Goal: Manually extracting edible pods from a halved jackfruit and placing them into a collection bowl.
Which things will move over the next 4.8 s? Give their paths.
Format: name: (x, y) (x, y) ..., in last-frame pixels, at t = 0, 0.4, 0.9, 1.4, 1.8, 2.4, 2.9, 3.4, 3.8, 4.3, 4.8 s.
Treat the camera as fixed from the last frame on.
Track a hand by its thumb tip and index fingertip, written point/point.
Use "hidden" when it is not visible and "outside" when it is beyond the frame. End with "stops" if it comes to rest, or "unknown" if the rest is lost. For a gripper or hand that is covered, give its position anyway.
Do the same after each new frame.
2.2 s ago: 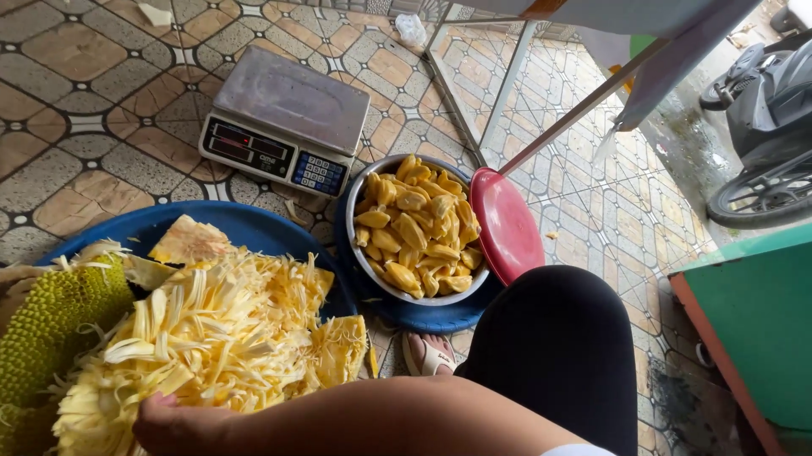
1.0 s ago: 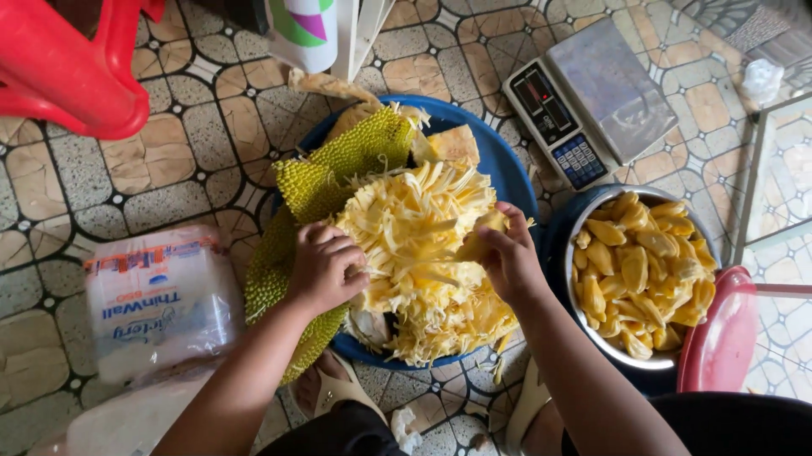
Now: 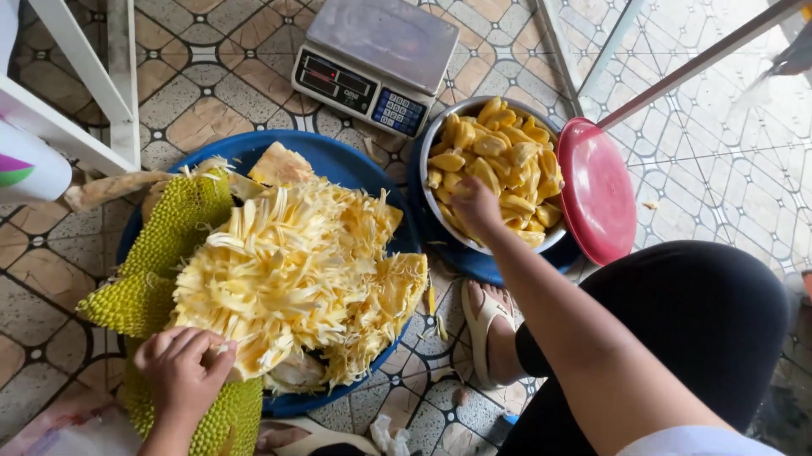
fibrous yellow jackfruit section: (264, 279) (270, 270) (262, 275) (255, 274) (243, 270) (243, 273) (243, 271) (236, 279) (228, 282) (239, 274) (244, 272)
left hand: (229, 343)/(221, 348) (241, 336)/(230, 331) (235, 335)/(243, 342) (239, 355)/(236, 336) (240, 341)/(231, 317) (231, 340)/(228, 314) (229, 343)/(231, 318) (237, 346)/(231, 320) (241, 355)/(229, 325) (262, 343)/(241, 332) (255, 342)/(240, 330)
right hand: (449, 201)/(458, 184) (423, 198)/(417, 195) (273, 370)/(256, 347) (294, 321)/(288, 320) (244, 335)/(236, 312) (244, 329)/(240, 310) (263, 331)/(253, 309) (229, 369)/(233, 347) (198, 369)/(211, 347) (231, 358)/(256, 357) (233, 353)/(258, 348)

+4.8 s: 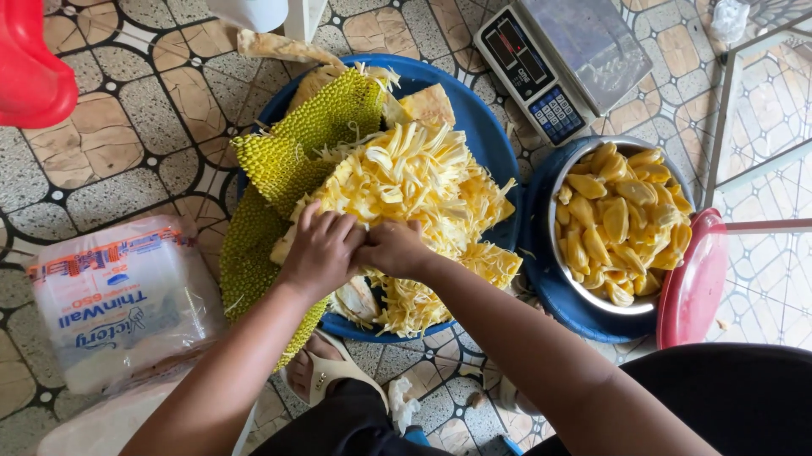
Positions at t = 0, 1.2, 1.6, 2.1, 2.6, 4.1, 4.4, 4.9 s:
left hand: (358, 255)/(355, 238) (352, 235)/(349, 224) (337, 226)/(328, 225) (344, 229)/(331, 223) (345, 231)/(337, 223) (338, 251)/(335, 228) (345, 245)/(332, 236) (323, 230)/(316, 237)
right hand: (348, 256)/(364, 263) (376, 271)/(373, 258) (373, 273)/(368, 276) (390, 270)/(369, 265) (376, 274)/(375, 269) (389, 242)/(391, 235) (384, 276)/(397, 260) (401, 249)/(406, 241)

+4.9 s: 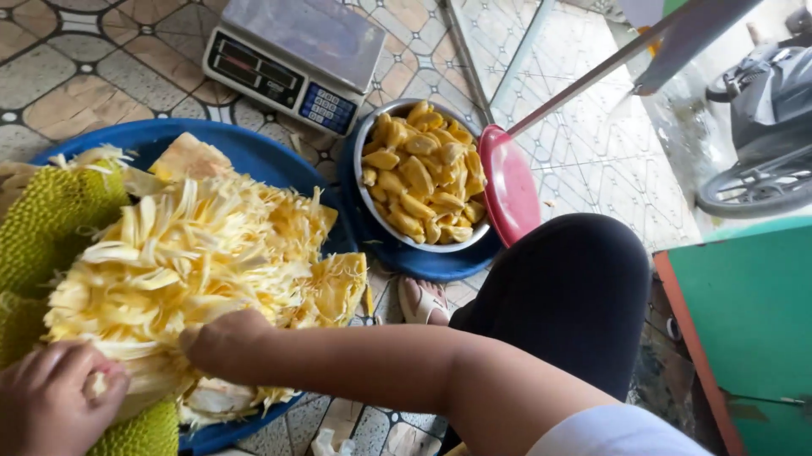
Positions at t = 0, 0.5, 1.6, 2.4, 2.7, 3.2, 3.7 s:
fibrous yellow jackfruit section: (165, 279) (168, 286) (168, 291) (176, 289) (174, 289) (150, 289) (134, 291)
left hand: (107, 365)/(99, 379) (130, 368)/(108, 360) (117, 365)/(94, 378) (113, 371)/(102, 380) (144, 367)/(112, 372) (132, 402)/(120, 368) (95, 399)/(72, 386)
right hand: (227, 321)/(232, 309) (271, 313)/(247, 319) (231, 372)/(216, 374) (461, 176)/(465, 171) (420, 223)/(406, 198) (217, 366)/(199, 370) (138, 366)/(99, 365)

